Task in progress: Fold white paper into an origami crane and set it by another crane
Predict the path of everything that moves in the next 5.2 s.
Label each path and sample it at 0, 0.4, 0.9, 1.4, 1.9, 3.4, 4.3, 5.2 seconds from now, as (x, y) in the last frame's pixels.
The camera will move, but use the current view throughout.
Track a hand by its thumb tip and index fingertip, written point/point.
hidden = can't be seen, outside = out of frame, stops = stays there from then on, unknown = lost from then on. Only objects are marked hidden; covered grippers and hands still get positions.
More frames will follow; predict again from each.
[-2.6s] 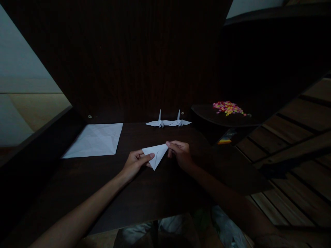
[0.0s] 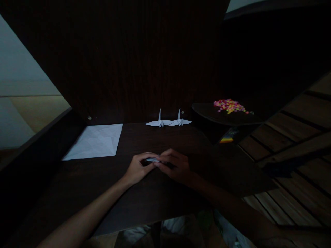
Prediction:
partly folded white origami paper: (154, 160) (153, 160) (153, 160) (156, 153) (157, 152) (154, 145) (155, 154) (158, 157)
left hand: (159, 162)/(160, 160) (159, 163)/(160, 160) (158, 163)/(160, 159) (158, 162)/(157, 149) (158, 169)/(159, 151) (153, 156)/(155, 148) (154, 161)/(160, 157) (151, 154)/(153, 148)
right hand: (157, 165)/(155, 161) (158, 166)/(154, 164) (159, 166)/(154, 167) (161, 151)/(161, 146) (162, 149)/(160, 147) (161, 152)/(158, 149) (161, 156)/(159, 159) (163, 146)/(162, 145)

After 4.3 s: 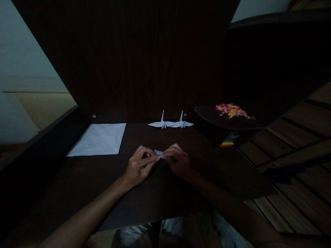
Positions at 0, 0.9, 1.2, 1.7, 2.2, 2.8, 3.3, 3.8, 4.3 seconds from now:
partly folded white origami paper: (158, 154) (160, 157) (158, 156) (157, 157) (157, 161) (154, 162) (155, 166) stops
left hand: (156, 160)/(163, 157) (154, 153)/(156, 148) (153, 149)/(153, 149) (149, 149)/(150, 150) (152, 147)/(152, 155) (154, 153)/(154, 154) (155, 153)/(153, 159) (155, 154)/(153, 159) (154, 152)/(149, 160)
right hand: (164, 156)/(162, 158) (166, 146)/(165, 146) (164, 148)/(164, 146) (164, 149)/(162, 148) (166, 147)/(165, 152) (160, 154)/(163, 157) (160, 156)/(163, 161) (162, 160)/(166, 161) (164, 160)/(161, 156)

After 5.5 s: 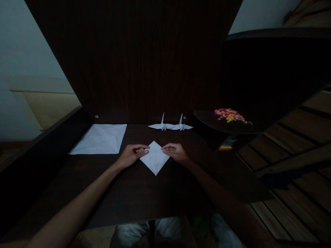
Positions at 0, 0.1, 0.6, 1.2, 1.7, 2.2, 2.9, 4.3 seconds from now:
left hand: (149, 153)/(149, 150) (148, 153)/(149, 150) (149, 162)/(151, 156) (148, 165)/(150, 160) (148, 162)/(150, 160) (145, 159)/(152, 147) (150, 152)/(151, 147) (145, 152)/(152, 148)
right hand: (162, 152)/(161, 151) (163, 151)/(161, 151) (162, 155)/(158, 155) (162, 167)/(158, 154) (162, 163)/(158, 154) (165, 158)/(158, 151) (161, 151)/(161, 152) (163, 156)/(162, 143)

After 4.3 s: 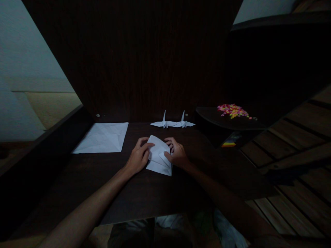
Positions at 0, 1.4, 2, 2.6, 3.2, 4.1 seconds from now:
left hand: (147, 150)/(154, 145) (156, 157)/(153, 147) (156, 156)/(152, 149) (149, 147)/(147, 138) (150, 148)/(148, 141) (149, 146)/(146, 139)
right hand: (166, 153)/(164, 141) (160, 156)/(156, 150) (160, 157)/(155, 151) (159, 156)/(155, 152) (161, 156)/(155, 153) (161, 157)/(155, 156)

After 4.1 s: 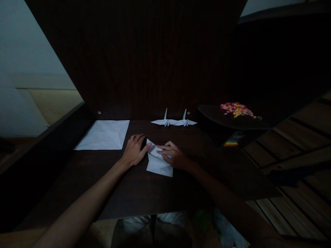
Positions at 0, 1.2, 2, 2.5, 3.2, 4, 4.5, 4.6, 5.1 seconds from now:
partly folded white origami paper: (158, 160) (160, 164) (162, 172) (161, 172) (161, 165) (160, 163) stops
left hand: (150, 144)/(147, 137) (154, 147)/(155, 147) (158, 150)/(158, 152) (158, 151)/(157, 153) (158, 154)/(158, 153) (156, 153)/(156, 153) (157, 159)/(155, 156) (157, 158)/(154, 155) (156, 157)/(155, 150)
right hand: (162, 156)/(156, 154) (163, 153)/(159, 144) (161, 151)/(161, 153) (161, 151)/(162, 153) (165, 146)/(166, 147) (163, 155)/(162, 150) (163, 154)/(162, 149) stops

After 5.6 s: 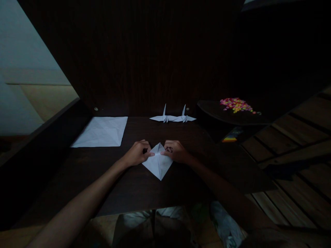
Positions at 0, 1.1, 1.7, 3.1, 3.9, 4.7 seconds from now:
left hand: (154, 153)/(149, 156) (153, 152)/(148, 155) (156, 154)/(150, 156) (154, 152)/(149, 155) (154, 152)/(149, 154) (156, 156)/(154, 151)

